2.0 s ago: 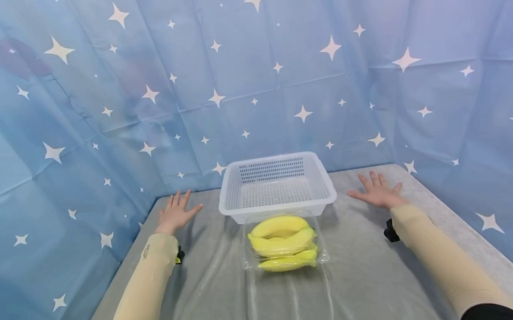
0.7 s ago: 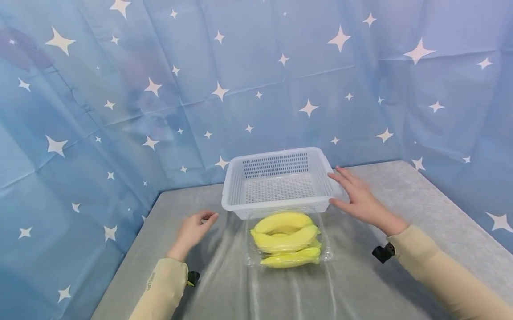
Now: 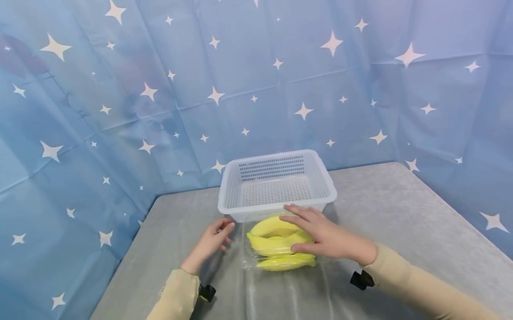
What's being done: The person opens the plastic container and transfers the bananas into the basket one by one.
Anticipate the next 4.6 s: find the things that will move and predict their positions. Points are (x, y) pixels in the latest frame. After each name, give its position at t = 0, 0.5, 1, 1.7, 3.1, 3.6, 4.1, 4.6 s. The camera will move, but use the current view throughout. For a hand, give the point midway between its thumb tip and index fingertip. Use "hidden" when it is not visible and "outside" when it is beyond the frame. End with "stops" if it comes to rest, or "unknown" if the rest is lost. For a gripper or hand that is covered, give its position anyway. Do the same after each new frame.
left hand: (240, 224) (248, 229) (248, 230) (248, 234) stops
right hand: (292, 233) (279, 247) (277, 251) (277, 254) unknown

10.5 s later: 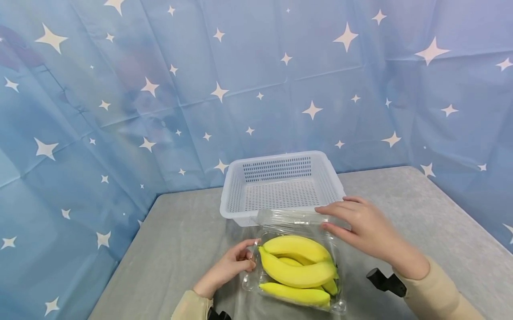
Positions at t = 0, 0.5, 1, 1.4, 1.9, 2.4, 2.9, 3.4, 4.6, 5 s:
left hand: (263, 254) (264, 254) (262, 255) (260, 257) (259, 256) (256, 255) (254, 255) (249, 251) (243, 246) (230, 244)
right hand: (325, 219) (332, 213) (337, 210) (342, 208) (345, 210) (350, 214) (355, 221) (368, 236) (364, 255) (363, 255)

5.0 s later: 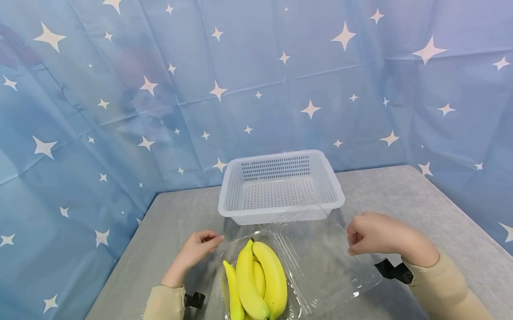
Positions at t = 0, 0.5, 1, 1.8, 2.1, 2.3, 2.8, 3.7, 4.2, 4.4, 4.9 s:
left hand: (228, 243) (224, 267) (226, 260) (229, 246) (229, 246) (229, 246) (229, 246) (229, 243) stops
right hand: (359, 253) (358, 253) (362, 251) (364, 259) (364, 260) (364, 260) (366, 263) (364, 263) (364, 260) (363, 260) (356, 265)

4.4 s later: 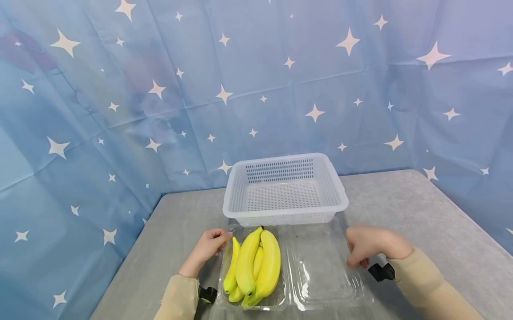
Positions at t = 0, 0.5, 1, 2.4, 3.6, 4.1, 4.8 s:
right hand: (366, 263) (359, 268) (356, 260) (318, 237) (282, 263) (274, 269) (271, 276)

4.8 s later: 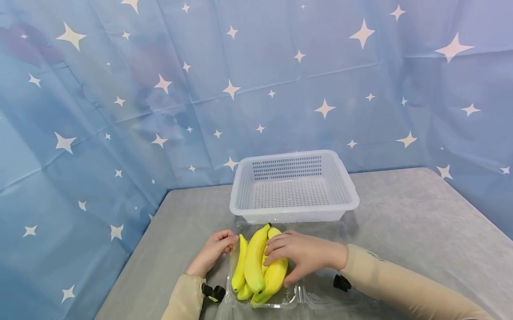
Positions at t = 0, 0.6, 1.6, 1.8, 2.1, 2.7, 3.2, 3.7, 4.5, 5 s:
yellow banana: (278, 265) (277, 265) (284, 265) (287, 265) (287, 263) (286, 257) (286, 256) (285, 254) (286, 243) (287, 236)
right hand: (280, 276) (279, 274) (287, 273) (289, 274) (291, 272) (290, 264) (290, 263) (288, 262) (291, 251) (292, 244)

